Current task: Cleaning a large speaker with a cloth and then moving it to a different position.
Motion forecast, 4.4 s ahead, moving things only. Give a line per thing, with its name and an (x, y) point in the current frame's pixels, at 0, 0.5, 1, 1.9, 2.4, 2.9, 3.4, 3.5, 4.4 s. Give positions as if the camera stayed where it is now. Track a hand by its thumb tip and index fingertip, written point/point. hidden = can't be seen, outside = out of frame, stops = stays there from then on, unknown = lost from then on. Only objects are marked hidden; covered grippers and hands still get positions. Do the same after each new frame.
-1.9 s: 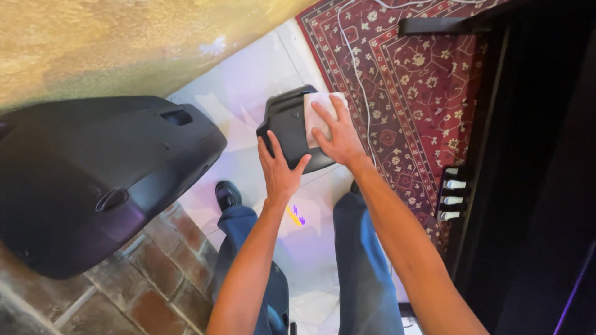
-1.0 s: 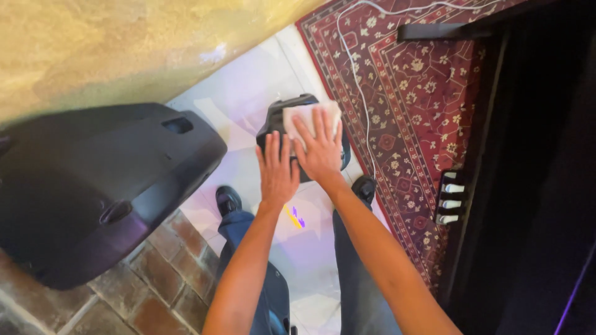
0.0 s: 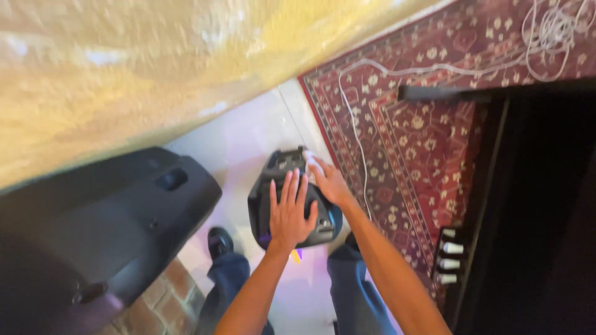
small black speaker: (294, 200) (293, 199) (293, 200) (288, 210) (288, 206) (302, 196) (300, 193) (299, 195) (298, 209)
pale pink cloth: (312, 165) (305, 159) (310, 161) (330, 201) (331, 190) (325, 170) (317, 169) (317, 169) (337, 209)
left hand: (315, 203)/(303, 176) (313, 202)/(303, 176) (313, 205)/(303, 178) (313, 209)/(311, 181) (324, 211)/(326, 184) (327, 208)/(325, 183) (327, 211)/(323, 189) (326, 212)/(322, 189) (331, 210)/(332, 192)
right hand: (313, 165)/(312, 155) (308, 157)/(305, 153) (310, 157)/(304, 159) (322, 209)/(330, 192) (327, 193)/(336, 179) (329, 171)/(325, 162) (319, 167)/(318, 162) (319, 167)/(318, 163) (333, 217)/(340, 202)

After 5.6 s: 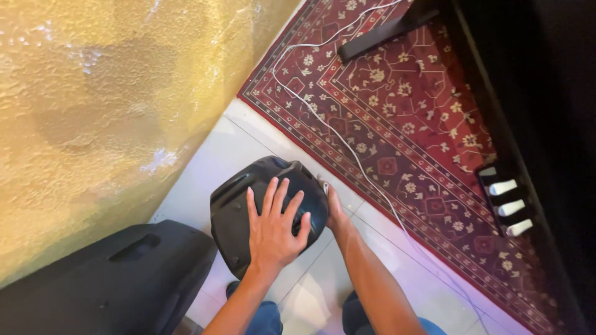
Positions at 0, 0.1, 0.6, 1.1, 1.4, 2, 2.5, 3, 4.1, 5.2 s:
small black speaker: (266, 216) (265, 216) (264, 215) (271, 218) (266, 215) (252, 219) (239, 215) (232, 222) (237, 219) (237, 214)
pale pink cloth: (323, 186) (322, 186) (324, 187) (320, 214) (319, 206) (277, 182) (260, 182) (265, 183) (277, 183) (274, 165)
left hand: (307, 216)/(300, 192) (306, 216)/(300, 193) (307, 211)/(299, 188) (264, 209)/(234, 174) (256, 209)/(223, 179) (246, 246)/(202, 240) (248, 234)/(208, 223) (260, 204)/(245, 180) (270, 220)/(252, 191) (271, 215)/(252, 189)
right hand: (322, 179)/(303, 182) (320, 178)/(303, 183) (330, 188)/(318, 179) (314, 219)/(336, 202) (311, 216)/(333, 194) (274, 197)/(280, 165) (258, 200)/(265, 169) (263, 200)/(271, 174) (283, 185)/(280, 174) (269, 158)/(265, 161)

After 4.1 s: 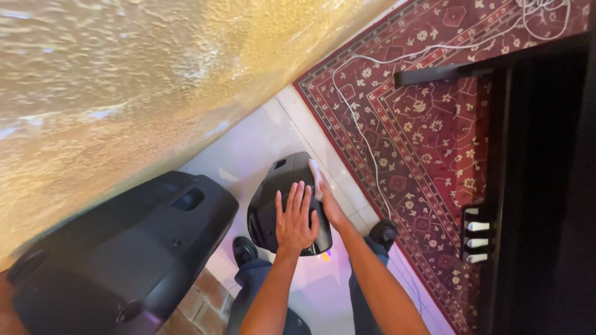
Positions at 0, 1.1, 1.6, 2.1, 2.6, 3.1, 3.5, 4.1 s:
pale pink cloth: (317, 178) (308, 156) (317, 168) (328, 204) (321, 189) (313, 168) (314, 166) (324, 200)
left hand: (314, 212)/(307, 186) (314, 208)/(305, 183) (313, 205)/(306, 180) (321, 192)/(314, 174) (318, 173)/(309, 161) (319, 173)/(311, 166) (320, 170)/(310, 164) (328, 197)/(311, 195)
right hand: (323, 182)/(318, 170) (307, 149)/(299, 149) (327, 177)/(323, 170) (333, 199)/(323, 201) (324, 197)/(323, 183) (317, 171)/(312, 163) (316, 170)/(311, 166) (330, 204)/(325, 197)

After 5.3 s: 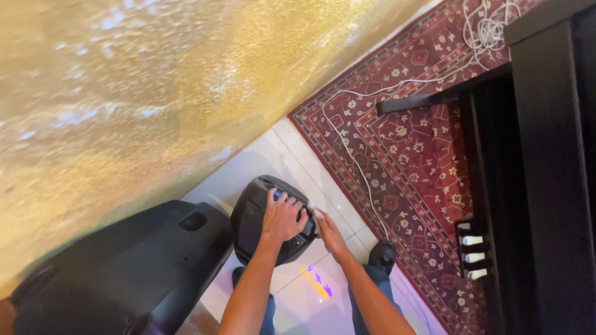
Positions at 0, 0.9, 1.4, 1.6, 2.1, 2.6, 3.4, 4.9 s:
small black speaker: (272, 221) (282, 219) (276, 218) (272, 218) (273, 219) (280, 212) (267, 217) (263, 210)
pale pink cloth: (314, 217) (310, 208) (317, 217) (313, 229) (290, 262) (314, 236) (300, 192) (299, 184)
left hand: (305, 210)/(299, 209) (307, 210)/(299, 214) (303, 202)/(295, 208) (304, 201)/(292, 209) (318, 212)/(290, 209) (315, 182)/(288, 191) (284, 200)/(282, 179) (287, 194)/(279, 172)
right hand: (319, 217)/(314, 210) (310, 203)/(300, 205) (321, 212)/(311, 208) (318, 221)/(315, 215) (306, 246)/(288, 236) (324, 218)/(306, 213) (294, 204)/(295, 190) (304, 193)/(301, 184)

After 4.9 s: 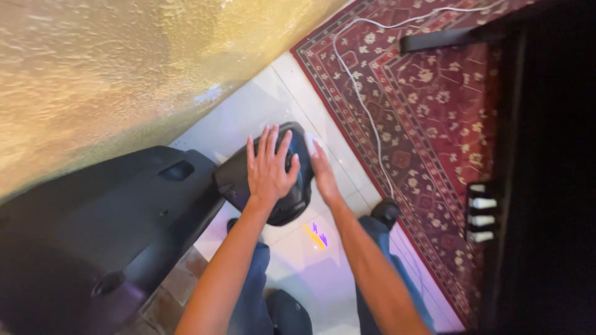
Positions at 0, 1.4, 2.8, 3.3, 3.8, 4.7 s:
small black speaker: (266, 175) (269, 169) (256, 183) (258, 179) (259, 173) (250, 179)
pale pink cloth: (310, 144) (307, 135) (290, 153) (281, 148) (282, 136) (282, 140)
left hand: (296, 157)/(288, 131) (313, 154)/(308, 149) (260, 171)/(227, 152) (279, 164)/(267, 145) (283, 164)/(275, 149) (273, 160)/(262, 144)
right hand: (316, 156)/(313, 143) (313, 137)/(304, 131) (296, 160)/(293, 149) (289, 153)/(286, 138) (285, 133)/(278, 131) (293, 142)/(289, 140)

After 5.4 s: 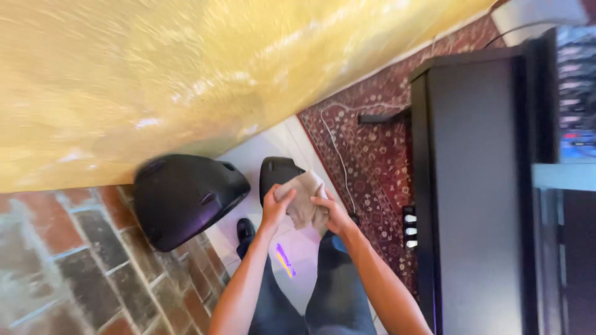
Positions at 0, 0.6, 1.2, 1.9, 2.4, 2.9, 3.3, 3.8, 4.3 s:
pale pink cloth: (304, 198) (411, 239) (528, 332) outside outside outside outside outside outside
left hand: (293, 187)/(290, 185) (401, 210)/(391, 206) (532, 316)/(534, 300) outside outside outside outside outside (482, 276)/(471, 258)
right hand: (312, 194)/(307, 177) (439, 237)/(429, 221) outside outside outside outside outside outside (558, 322)/(556, 317)

